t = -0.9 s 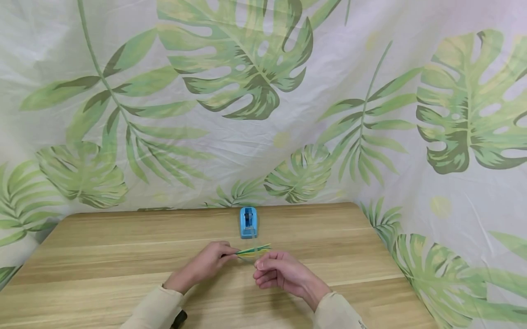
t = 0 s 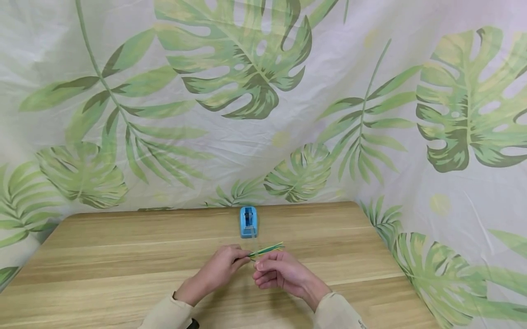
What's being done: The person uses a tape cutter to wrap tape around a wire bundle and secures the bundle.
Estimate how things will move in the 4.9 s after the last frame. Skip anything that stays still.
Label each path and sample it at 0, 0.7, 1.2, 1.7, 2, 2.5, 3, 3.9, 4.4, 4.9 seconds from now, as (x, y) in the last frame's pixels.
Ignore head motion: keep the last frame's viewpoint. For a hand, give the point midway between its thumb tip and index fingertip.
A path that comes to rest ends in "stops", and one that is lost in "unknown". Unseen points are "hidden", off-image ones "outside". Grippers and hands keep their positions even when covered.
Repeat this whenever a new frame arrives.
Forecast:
right hand: (246, 265) (245, 273) (244, 275) (242, 272) (242, 268) (242, 267) (243, 266) (243, 263) (243, 258) (244, 254)

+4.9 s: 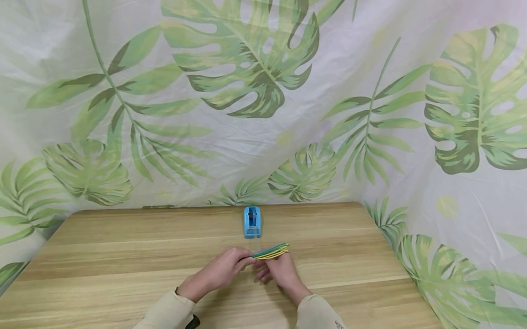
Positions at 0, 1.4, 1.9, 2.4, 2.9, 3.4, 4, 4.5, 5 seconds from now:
left hand: (243, 262) (242, 260) (244, 259) (243, 260) (242, 259) (241, 259) (237, 267) (227, 253) (226, 258)
right hand: (248, 253) (263, 239) (255, 255) (255, 259) (255, 261) (253, 264) (252, 264) (250, 262) (252, 259)

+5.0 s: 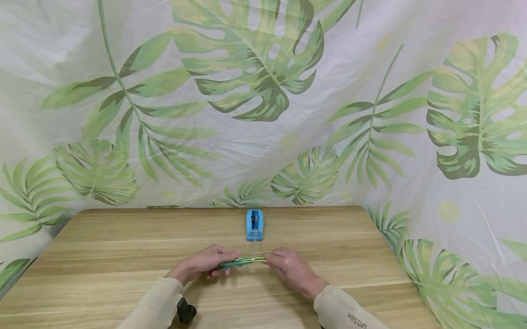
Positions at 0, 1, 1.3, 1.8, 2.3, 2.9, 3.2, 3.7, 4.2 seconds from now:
left hand: (229, 258) (229, 255) (229, 254) (230, 254) (233, 253) (233, 254) (233, 249) (224, 240) (227, 249)
right hand: (255, 260) (254, 255) (256, 244) (262, 244) (255, 252) stops

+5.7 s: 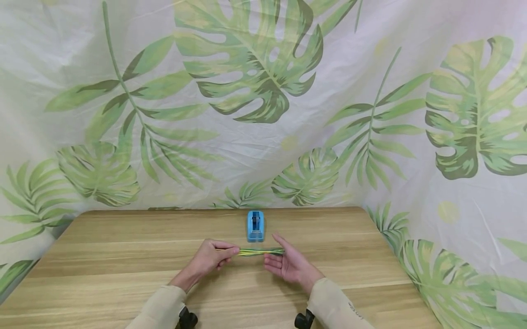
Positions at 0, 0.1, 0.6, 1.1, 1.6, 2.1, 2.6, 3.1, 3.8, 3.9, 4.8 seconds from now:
left hand: (230, 249) (230, 249) (230, 241) (222, 235) (217, 229) (231, 242) (232, 244) (231, 242) (231, 244) (231, 242) (223, 231)

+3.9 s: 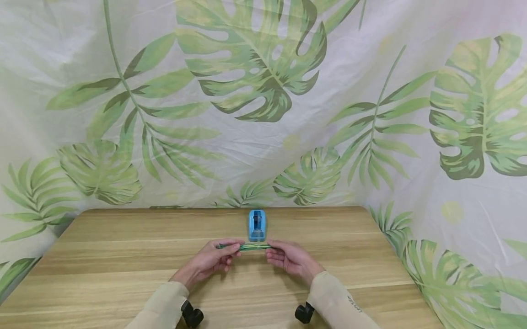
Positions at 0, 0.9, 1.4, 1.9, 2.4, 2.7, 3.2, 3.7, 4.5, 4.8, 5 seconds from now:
left hand: (233, 242) (225, 231) (230, 235) (233, 239) (232, 237) (231, 236) (232, 238) (230, 234) (230, 230) (231, 234) (232, 237)
right hand: (258, 241) (258, 239) (258, 241) (258, 239) (265, 225) (269, 226) (259, 234) stops

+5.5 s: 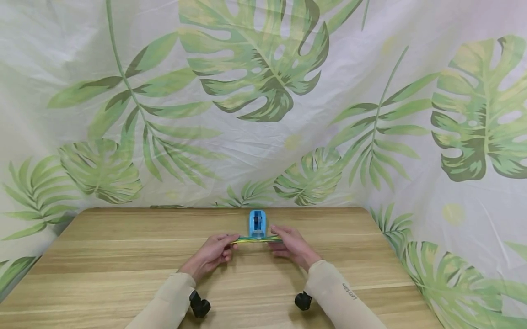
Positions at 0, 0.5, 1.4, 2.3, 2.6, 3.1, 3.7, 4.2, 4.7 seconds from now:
right hand: (263, 227) (262, 227) (258, 234) (257, 236) (258, 235) (265, 226) (261, 227) (257, 232) (257, 234)

